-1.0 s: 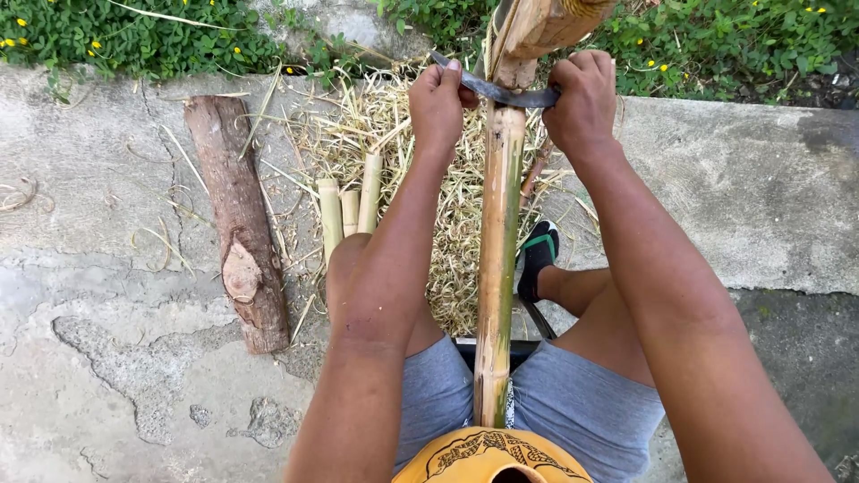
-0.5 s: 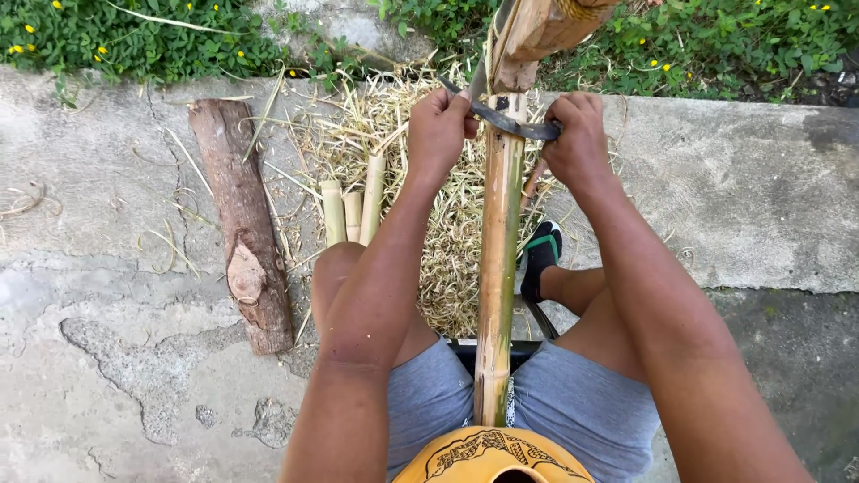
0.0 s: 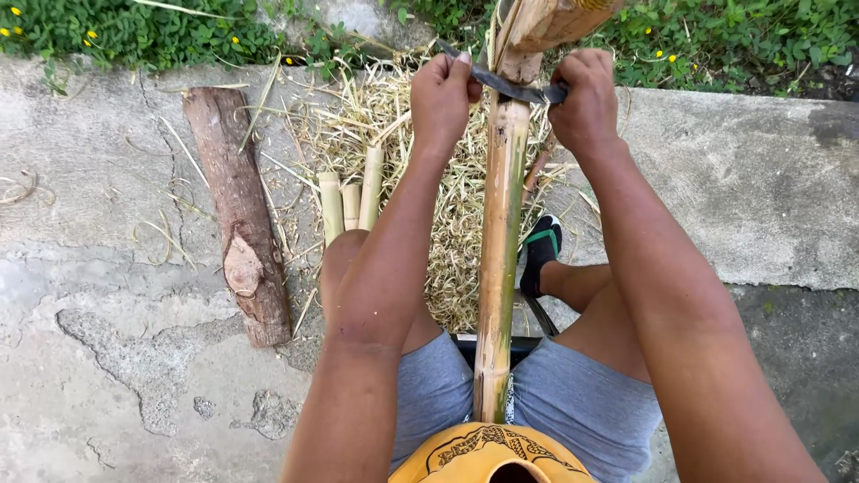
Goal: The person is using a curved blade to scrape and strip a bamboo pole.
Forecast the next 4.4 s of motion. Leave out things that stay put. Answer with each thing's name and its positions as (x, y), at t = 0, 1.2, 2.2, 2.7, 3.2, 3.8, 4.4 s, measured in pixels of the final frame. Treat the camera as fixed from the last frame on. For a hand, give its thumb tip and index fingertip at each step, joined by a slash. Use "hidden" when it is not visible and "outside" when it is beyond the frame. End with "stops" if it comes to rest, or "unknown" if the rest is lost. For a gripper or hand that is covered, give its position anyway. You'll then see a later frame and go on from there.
curved metal blade: (514, 91) (518, 115) (512, 112) (525, 101) (574, 116) (517, 122) (511, 110)
left hand: (463, 52)/(472, 77) (466, 80)/(474, 99) (459, 88)/(472, 104) (470, 75)/(474, 98) (523, 187)/(484, 145) (475, 94)/(475, 120) (461, 86)/(475, 105)
right hand: (561, 83)/(559, 79) (570, 113)/(565, 105) (569, 96)/(570, 93) (576, 106)/(568, 98) (599, 146)/(598, 143) (572, 121)/(570, 115) (565, 105)/(565, 96)

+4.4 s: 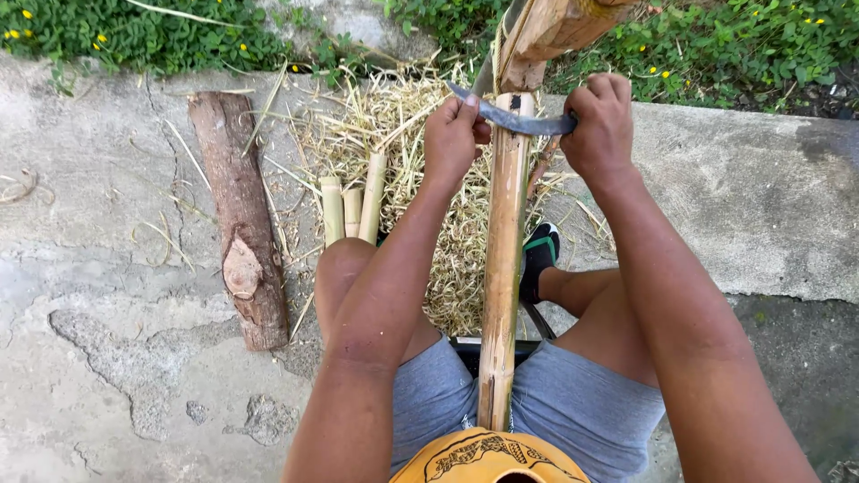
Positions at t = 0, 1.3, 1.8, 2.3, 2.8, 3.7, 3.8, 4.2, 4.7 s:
curved metal blade: (518, 123) (554, 148) (525, 140) (521, 139) (521, 138) (528, 124) stops
long bamboo pole: (503, 262) (503, 285) (502, 271) stops
left hand: (470, 100)/(483, 118) (526, 203)/(488, 161) (475, 106)/(483, 128) (468, 104)/(484, 125) (468, 104)/(482, 124) (475, 78)/(487, 105) (477, 87)/(486, 113) (474, 97)/(484, 119) (469, 96)/(480, 114)
right hand: (570, 120)/(571, 111) (614, 158)/(608, 154) (582, 137)/(580, 130) (580, 132)/(578, 126) (576, 138)/(575, 126) (584, 124)/(579, 114) (574, 121)/(575, 114) (564, 135)/(563, 129) (580, 122)/(577, 116)

